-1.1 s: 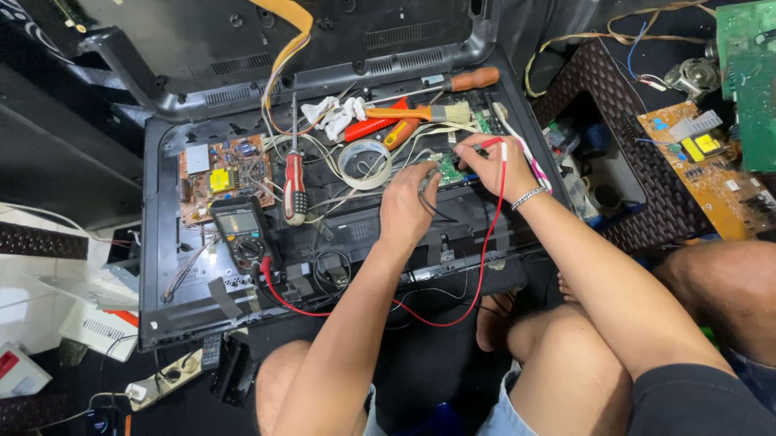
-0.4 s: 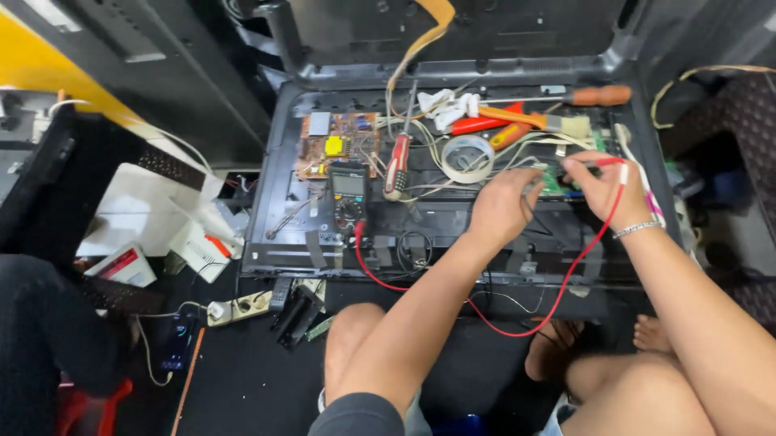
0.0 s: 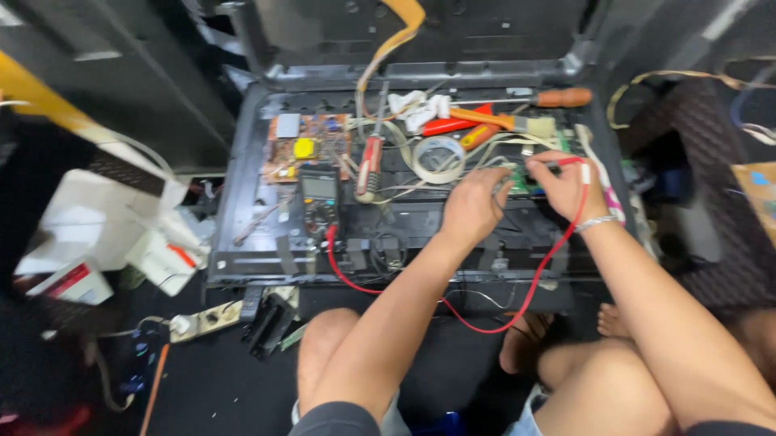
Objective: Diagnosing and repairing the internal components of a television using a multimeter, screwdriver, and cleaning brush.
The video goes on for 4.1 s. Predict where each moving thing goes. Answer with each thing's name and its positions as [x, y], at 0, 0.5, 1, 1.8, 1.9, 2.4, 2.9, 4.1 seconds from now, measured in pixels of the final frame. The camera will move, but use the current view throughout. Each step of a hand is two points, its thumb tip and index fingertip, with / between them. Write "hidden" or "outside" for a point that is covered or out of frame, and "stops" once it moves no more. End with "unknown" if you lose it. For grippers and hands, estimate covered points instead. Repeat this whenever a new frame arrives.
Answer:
red multimeter probe with red lead: [561, 161] [562, 165] [562, 165] [583, 163] [598, 162] [618, 162] [595, 163] [590, 161]
grey multimeter probe with black lead: [500, 185] [501, 185] [500, 188] [503, 188] [503, 189] [510, 190] [512, 194] [512, 196]
left hand: [509, 182]/[509, 172] [509, 182]/[509, 172] [511, 181]/[511, 171] [514, 182]/[512, 171] [516, 184]/[515, 174] [520, 188]/[521, 176] [525, 191]/[526, 180] [526, 192]/[527, 180]
right hand: [535, 168]/[531, 165] [534, 170]/[529, 168] [534, 171]/[530, 168] [558, 167]/[554, 166] [566, 160]/[561, 162] [585, 160]/[580, 166] [568, 167]/[566, 169] [564, 169]/[566, 171]

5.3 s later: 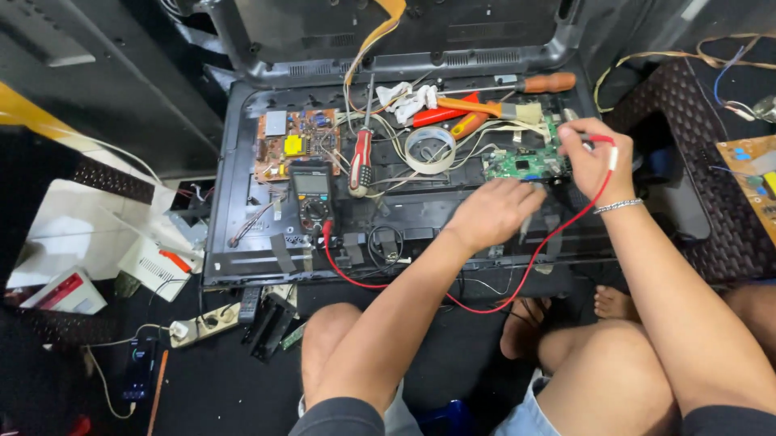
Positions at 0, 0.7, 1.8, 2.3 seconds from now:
red multimeter probe with red lead: [595, 138] [583, 137] [482, 296] [541, 188]
grey multimeter probe with black lead: [527, 218] [484, 156] [456, 138] [400, 114]
left hand: [538, 203]/[541, 190] [502, 156]/[501, 141] [470, 137]/[468, 127] [413, 109]/[411, 93]
right hand: [560, 134]/[557, 133] [565, 133]/[553, 134] [490, 290]/[495, 281] [542, 194]/[550, 187]

